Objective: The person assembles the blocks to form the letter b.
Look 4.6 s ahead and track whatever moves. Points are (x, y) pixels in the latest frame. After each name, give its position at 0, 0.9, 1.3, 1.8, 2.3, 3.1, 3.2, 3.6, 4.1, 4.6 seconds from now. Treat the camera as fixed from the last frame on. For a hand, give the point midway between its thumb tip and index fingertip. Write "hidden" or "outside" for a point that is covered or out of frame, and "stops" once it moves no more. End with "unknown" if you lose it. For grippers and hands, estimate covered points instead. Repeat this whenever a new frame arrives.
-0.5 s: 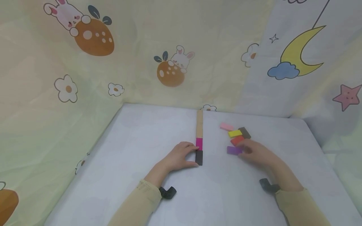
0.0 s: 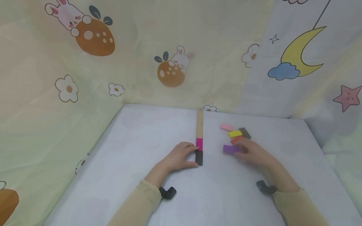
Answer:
purple block: (231, 149) (215, 132) (210, 129) stops
right hand: (235, 150) (219, 134) (214, 131) stops

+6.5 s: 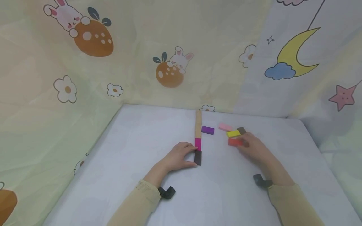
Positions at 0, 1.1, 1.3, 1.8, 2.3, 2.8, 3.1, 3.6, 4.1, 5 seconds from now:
red block: (235, 143) (225, 137) (223, 136) stops
right hand: (238, 144) (228, 139) (226, 137) (225, 135) (224, 134) (224, 134) (224, 134) (223, 134) (223, 134) (244, 130)

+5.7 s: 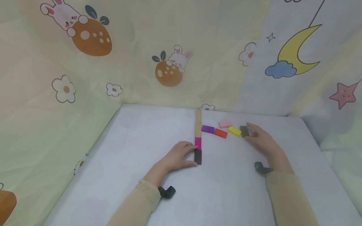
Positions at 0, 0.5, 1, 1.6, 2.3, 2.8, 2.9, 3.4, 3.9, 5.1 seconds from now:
gray-brown block: (244, 131) (245, 131) (246, 131) (240, 135) (231, 142) (230, 143) (230, 143) (230, 142) (231, 143) (229, 145)
right hand: (248, 129) (247, 129) (249, 129) (243, 136) (232, 143) (230, 144) stops

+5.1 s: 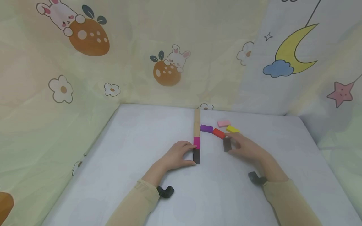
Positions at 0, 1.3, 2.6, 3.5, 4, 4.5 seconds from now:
right hand: (228, 145) (227, 145) (231, 138) (240, 131) stops

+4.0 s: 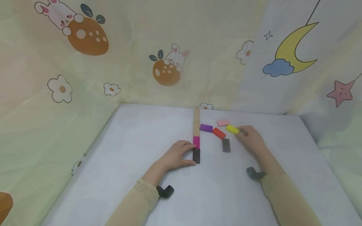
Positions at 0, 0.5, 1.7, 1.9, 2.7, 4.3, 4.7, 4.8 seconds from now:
yellow block: (233, 129) (233, 129) (223, 152) (222, 154) (221, 156) stops
right hand: (239, 132) (240, 131) (228, 151) (227, 154) stops

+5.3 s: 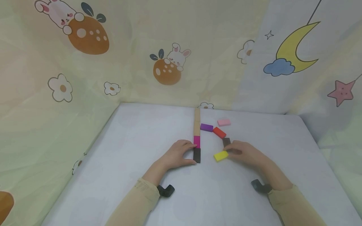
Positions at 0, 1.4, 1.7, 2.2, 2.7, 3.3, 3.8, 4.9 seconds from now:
right hand: (227, 156) (228, 155) (228, 155) (234, 145) (238, 132) (235, 123) (231, 122) (231, 122)

